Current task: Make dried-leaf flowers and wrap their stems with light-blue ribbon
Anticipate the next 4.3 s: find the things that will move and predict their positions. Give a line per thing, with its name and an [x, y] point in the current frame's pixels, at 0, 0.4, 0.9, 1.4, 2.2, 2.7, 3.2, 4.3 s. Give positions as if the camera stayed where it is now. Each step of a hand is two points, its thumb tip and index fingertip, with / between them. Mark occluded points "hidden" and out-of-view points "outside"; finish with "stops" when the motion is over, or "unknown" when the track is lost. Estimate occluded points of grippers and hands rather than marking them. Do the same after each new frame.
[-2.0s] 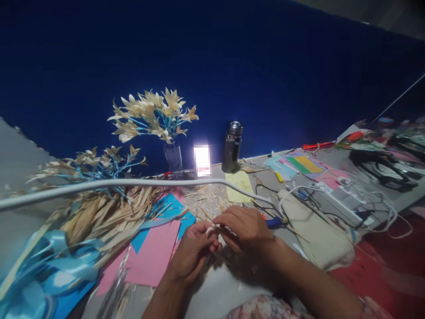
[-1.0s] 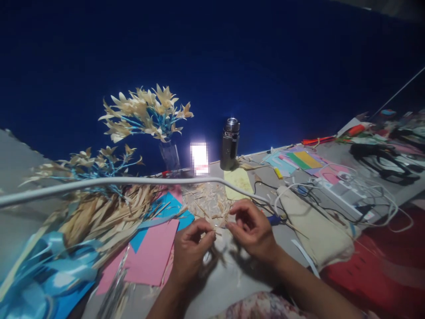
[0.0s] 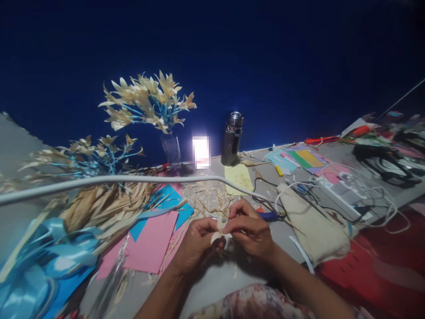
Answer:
left hand: [230, 238]/[223, 239] [229, 235]/[221, 241] [224, 234]/[222, 240] [228, 234]/[225, 241] [222, 232]/[220, 240] [214, 229]/[219, 237] stops
right hand: [226, 229]/[222, 235] [227, 225]/[227, 230] [221, 230]/[221, 224] [226, 225]/[225, 233] [225, 231]/[222, 236] [224, 229]/[226, 230] [224, 221]/[231, 230] [231, 230]/[230, 225]

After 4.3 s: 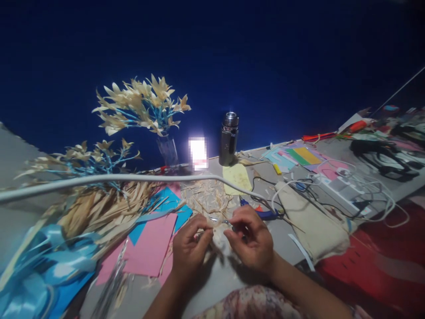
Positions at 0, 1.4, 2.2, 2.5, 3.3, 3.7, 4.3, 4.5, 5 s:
small dried-leaf flower: [220, 237] [219, 238] [217, 236] [216, 240] [219, 247] [215, 242] [215, 233] [213, 233] [212, 233]
left hand: [210, 228]/[213, 236] [217, 233]/[217, 243] [212, 236]/[218, 244] [215, 238]/[218, 249] [219, 246]/[220, 257] [214, 241]/[214, 255] [212, 232]/[212, 246] [208, 228]/[209, 240] [208, 225]/[207, 238]
right hand: [227, 230]/[226, 225] [221, 232]/[222, 239] [220, 230]/[220, 237] [219, 236]/[220, 240] [220, 254]/[225, 243] [220, 244]/[223, 237] [229, 238]/[229, 241] [223, 247]/[224, 251] [235, 266]/[236, 273]

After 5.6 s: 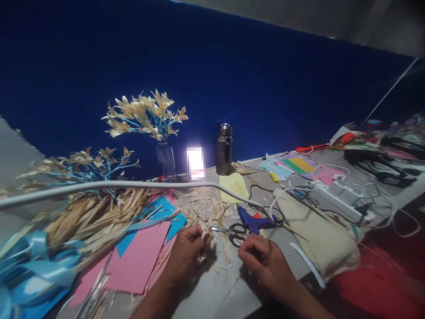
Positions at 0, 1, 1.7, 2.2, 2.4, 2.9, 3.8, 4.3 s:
small dried-leaf flower: [207, 238] [209, 231] [214, 232] [214, 234] stops
blue hot glue gun: [254, 222] [261, 206] [251, 231] [249, 231] [249, 232] [251, 231] [253, 215] [253, 215]
left hand: [214, 232]/[205, 243] [206, 231]/[208, 246] [206, 233]/[214, 243] [210, 236]/[215, 245] [210, 235]/[215, 244] [212, 236]/[215, 246] [212, 237]/[218, 246] [214, 236]/[219, 246]
right hand: [238, 252]/[240, 261] [265, 216]/[258, 208] [255, 241]/[250, 244] [251, 241]/[254, 245] [252, 242]/[254, 246] [252, 242]/[254, 243] [223, 233]/[222, 239] [222, 233]/[221, 240]

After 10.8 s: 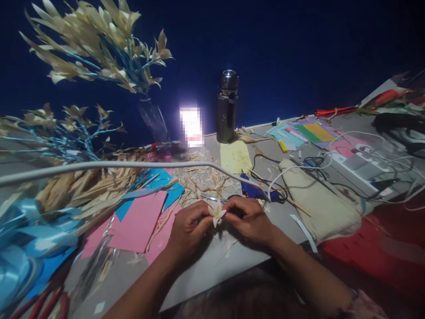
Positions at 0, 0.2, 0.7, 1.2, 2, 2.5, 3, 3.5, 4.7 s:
small dried-leaf flower: [217, 214] [217, 213] [217, 210] [207, 210] [203, 204] [203, 204] [209, 210] [210, 207] [213, 210]
left hand: [213, 216]/[215, 226] [213, 216]/[215, 228] [214, 215]/[217, 221] [213, 211]/[209, 217] [209, 203]/[205, 211] [209, 206]/[207, 213] [212, 214]/[210, 220] [212, 213]/[213, 217] [210, 212]/[216, 217]
right hand: [224, 213]/[222, 216] [223, 215]/[219, 218] [223, 213]/[219, 214] [238, 202]/[236, 206] [262, 192]/[256, 183] [237, 201]/[232, 201] [217, 211]/[217, 218] [218, 210]/[218, 215] [221, 210]/[216, 217]

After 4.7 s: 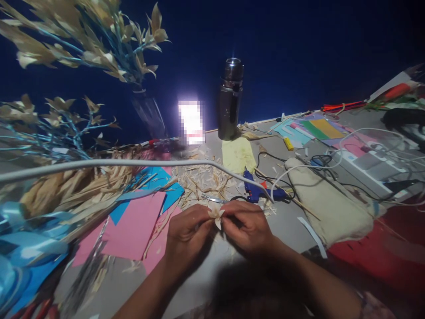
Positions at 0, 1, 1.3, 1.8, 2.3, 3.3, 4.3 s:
left hand: [213, 218]/[220, 224] [215, 219]/[219, 228] [215, 219]/[222, 225] [221, 216]/[220, 216] [212, 211]/[209, 215] [211, 204]/[208, 211] [211, 204]/[207, 212]
right hand: [226, 215]/[220, 223] [227, 217]/[224, 224] [227, 215]/[222, 225] [227, 210]/[223, 216] [228, 205]/[227, 211] [215, 206]/[219, 209] [216, 206]/[219, 210]

